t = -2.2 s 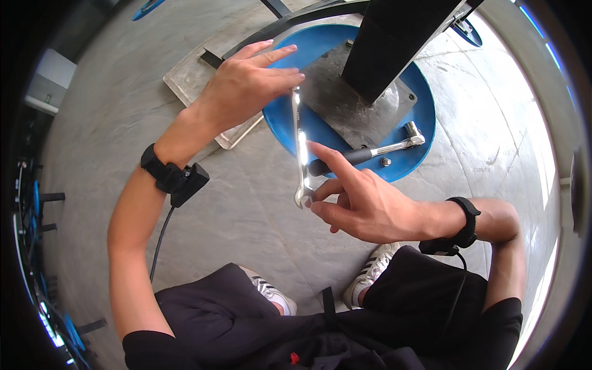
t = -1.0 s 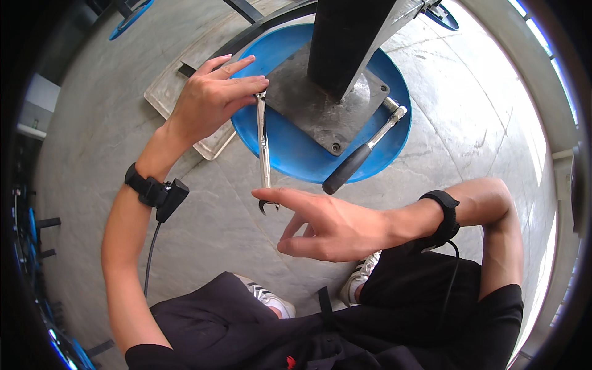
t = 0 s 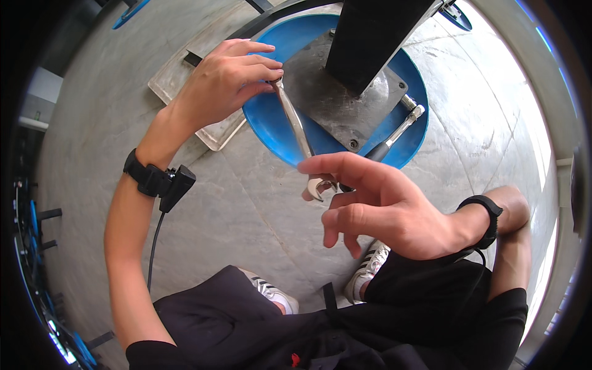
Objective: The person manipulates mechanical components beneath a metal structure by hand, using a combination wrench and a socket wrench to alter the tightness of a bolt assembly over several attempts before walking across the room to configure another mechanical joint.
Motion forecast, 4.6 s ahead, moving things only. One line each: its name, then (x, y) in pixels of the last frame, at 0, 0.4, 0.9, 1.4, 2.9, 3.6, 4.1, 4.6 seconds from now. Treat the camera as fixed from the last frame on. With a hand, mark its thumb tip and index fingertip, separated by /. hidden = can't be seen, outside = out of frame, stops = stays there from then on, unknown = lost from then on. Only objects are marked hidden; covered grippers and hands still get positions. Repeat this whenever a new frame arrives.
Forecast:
silver combination wrench: (299, 135) (330, 89) (335, 83) (342, 81) (289, 139) (318, 111) (320, 73) (335, 90)
short steel bolt: hidden (276, 80) (283, 79) hidden hidden hidden (263, 67) hidden
left hand: (266, 87)/(276, 75) (271, 86)/(274, 73) (279, 86)/(286, 71) (278, 83)/(289, 68) (261, 77)/(278, 70) (270, 86)/(278, 74) (275, 89)/(276, 74) (280, 90)/(287, 78)
right hand: (333, 213)/(308, 177) (393, 92)/(385, 94) (402, 83)/(383, 84) (414, 80)/(392, 78) (312, 209)/(291, 188) (377, 139)/(367, 141) (394, 95)/(385, 92) (421, 89)/(410, 90)

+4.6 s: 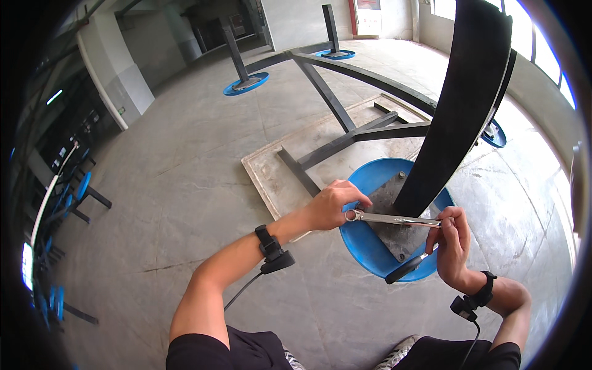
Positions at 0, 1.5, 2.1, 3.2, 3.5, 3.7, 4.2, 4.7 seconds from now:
silver combination wrench: (396, 220) (359, 329) (362, 329) (404, 300) (412, 291) (413, 290) (416, 285) (407, 291)
short steel bolt: hidden (360, 203) (359, 207) (354, 226) stops
left hand: (360, 212)/(367, 205) (358, 208)/(354, 198) (355, 207)/(363, 203) (351, 206)/(354, 188) (341, 204)/(342, 180) (344, 205)/(344, 180) (347, 204)/(347, 179) (349, 206)/(349, 182)
right hand: (447, 221)/(440, 222) (365, 330)/(362, 329) (370, 330)/(367, 329) (439, 271)/(441, 289) (435, 261)/(439, 276) (436, 259)/(439, 275) (442, 259)/(438, 273) (446, 256)/(430, 273)

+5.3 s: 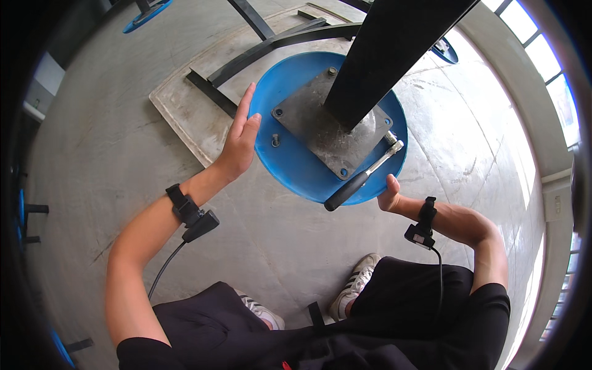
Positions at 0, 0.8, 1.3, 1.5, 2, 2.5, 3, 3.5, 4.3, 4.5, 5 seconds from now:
left hand: (257, 118)/(255, 89) (254, 113)/(250, 90) (252, 113)/(251, 90) (253, 114)/(250, 89) (271, 141)/(273, 134) (268, 147)/(266, 139) (270, 145)/(269, 138) (266, 141)/(267, 133) (265, 148)/(268, 139) (264, 145)/(270, 136) (268, 145)/(277, 135)
right hand: (384, 177)/(362, 173) (377, 172)/(372, 201) (380, 172)/(374, 201) (380, 173)/(379, 201) (382, 173)/(373, 200) stops

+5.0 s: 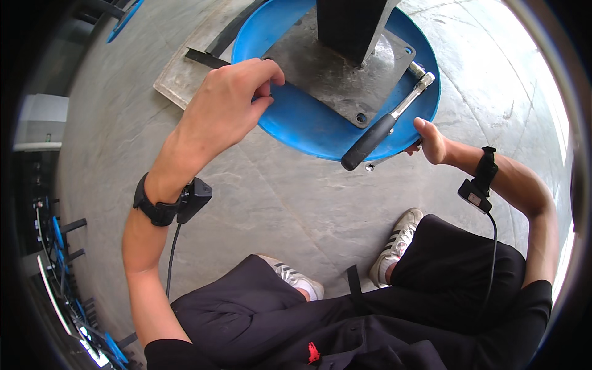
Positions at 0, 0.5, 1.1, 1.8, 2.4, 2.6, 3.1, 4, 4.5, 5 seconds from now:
silver combination wrench: (383, 162) (401, 143) (382, 168) (381, 171) (391, 164) (389, 157) (399, 160) hidden hidden (420, 197)
left hand: (266, 96)/(273, 82) (277, 116)/(281, 103) (279, 104)/(274, 98) (281, 104)/(279, 102) (297, 101)/(287, 101) (297, 96)/(286, 96) (306, 92)/(297, 90) (275, 97)/(293, 90) (291, 110)/(320, 93) (290, 186)/(300, 148)
right hand: (414, 116)/(406, 149) (407, 120)/(401, 148) (403, 119)/(407, 154) (411, 119)/(418, 149) (427, 110)/(429, 139) (427, 103)/(432, 133) (433, 106)/(425, 137) (411, 134)/(405, 138) (426, 151)/(414, 166) (412, 137)/(433, 167)

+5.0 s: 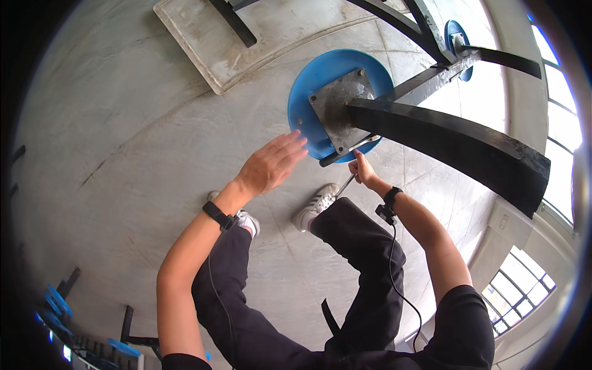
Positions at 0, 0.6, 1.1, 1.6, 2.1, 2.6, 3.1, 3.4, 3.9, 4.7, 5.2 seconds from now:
silver combination wrench: (346, 185) (322, 235) (355, 239) (366, 219) (377, 203) (361, 218) (357, 216) (356, 219) (360, 204) (381, 281) (457, 238)
ratchet socket wrench with black handle: (350, 150) (350, 150) (356, 143) (363, 188) (388, 224) (371, 231) (368, 231) (365, 236) (369, 226) (386, 308) (457, 271)
left hand: (288, 165)/(306, 151) (284, 197)/(283, 187) (313, 158)/(306, 149) (319, 209)/(309, 214) (341, 241)/(336, 231) (294, 128)/(287, 126) (294, 124)/(285, 129) (288, 128)/(285, 130) (268, 177)/(263, 180) (268, 221)/(275, 236) (418, 225)/(398, 234)
right hand: (356, 150)/(361, 172) (332, 238)/(338, 250) (361, 244)/(361, 258) (372, 230)/(361, 224) (372, 210)/(374, 213) (353, 229)/(355, 230) (351, 229)/(349, 231) (350, 230)/(347, 234) (353, 223)/(347, 231) (379, 288)/(371, 294) (451, 249)/(441, 255)

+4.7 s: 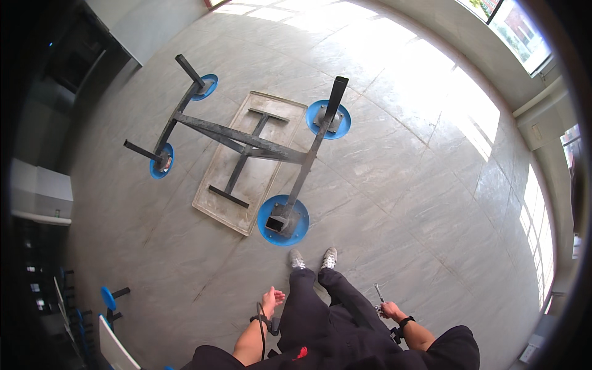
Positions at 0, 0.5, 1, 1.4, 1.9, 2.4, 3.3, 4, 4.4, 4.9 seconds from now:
silver combination wrench: (380, 295) (390, 239) (374, 189) (378, 162) (369, 139) hidden hidden hidden (374, 98) (377, 72)
ratchet socket wrench with black handle: (380, 312) (382, 261) (369, 216) (377, 182) (350, 152) hidden hidden hidden hidden (358, 140)
left hand: (272, 282)/(280, 289) (303, 255)/(305, 263) (365, 228)/(360, 219) (386, 179)/(384, 180) (354, 146)/(353, 155) (310, 179)/(318, 189) (276, 80)/(277, 94) (296, 88)/(296, 101) (348, 170)/(352, 180) (364, 133)/(371, 143)
right hand: (380, 300)/(377, 307) (389, 249)/(384, 257) (375, 208)/(368, 216) (384, 177)/(377, 183) (387, 148)/(386, 159) (355, 118)/(353, 122) (331, 81)/(327, 83) (344, 90)/(340, 91) (371, 95)/(373, 100) (422, 108)/(421, 109)

